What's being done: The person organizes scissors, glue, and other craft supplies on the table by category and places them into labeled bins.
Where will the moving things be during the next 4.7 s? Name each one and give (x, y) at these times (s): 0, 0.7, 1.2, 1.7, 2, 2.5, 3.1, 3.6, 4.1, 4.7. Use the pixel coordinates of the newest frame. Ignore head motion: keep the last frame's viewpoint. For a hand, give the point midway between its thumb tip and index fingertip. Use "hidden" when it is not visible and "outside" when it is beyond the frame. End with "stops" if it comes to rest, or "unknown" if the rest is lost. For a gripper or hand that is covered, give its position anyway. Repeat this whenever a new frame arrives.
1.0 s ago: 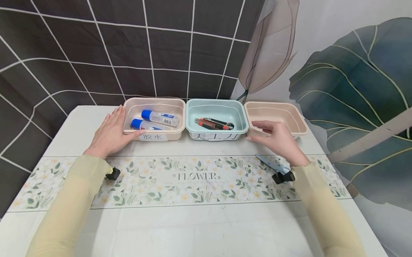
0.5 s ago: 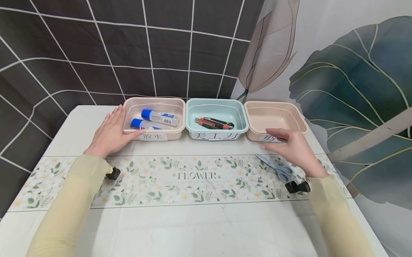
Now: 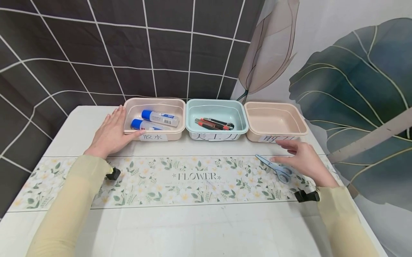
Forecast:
light blue scissors: (275, 167) (275, 167) (276, 167) (275, 167) (273, 164) (273, 151) (274, 129) (276, 114) (273, 113) (270, 128)
right hand: (277, 150) (285, 166) (283, 174) (283, 174) (282, 171) (282, 158) (284, 137) (285, 121) (280, 119) (280, 122)

